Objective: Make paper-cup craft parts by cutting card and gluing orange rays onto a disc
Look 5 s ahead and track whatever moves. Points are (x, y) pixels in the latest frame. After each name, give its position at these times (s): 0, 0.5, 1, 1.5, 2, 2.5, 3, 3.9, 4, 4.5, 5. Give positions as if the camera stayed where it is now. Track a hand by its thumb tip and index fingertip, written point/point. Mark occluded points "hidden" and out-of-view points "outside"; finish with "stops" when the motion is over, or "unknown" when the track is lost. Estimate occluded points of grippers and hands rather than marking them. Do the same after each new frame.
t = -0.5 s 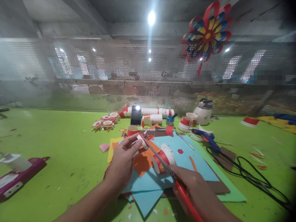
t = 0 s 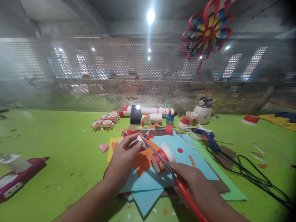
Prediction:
red-handled scissors: (174, 175) (174, 176) (174, 175) (174, 174) (174, 175) (174, 174) (174, 176) (174, 175) (173, 174) (174, 168) (178, 165)
left hand: (143, 141)/(142, 135) (144, 141)/(142, 135) (139, 137)/(142, 133) (141, 139)/(142, 135) (142, 139)/(144, 136) (143, 140)/(143, 137) (144, 140)/(143, 136) (144, 142)/(143, 136) (144, 142)/(142, 135) (146, 144)/(140, 132) (148, 148)/(142, 132)
right hand: (168, 179)/(162, 175) (171, 181)/(165, 181) (168, 180)/(162, 175) (169, 179)/(162, 171) (169, 179)/(165, 179) (167, 178)/(163, 172) (167, 180)/(162, 175) (168, 179)/(163, 176) (169, 180)/(164, 177) (176, 173)/(166, 169) (173, 171)/(167, 166)

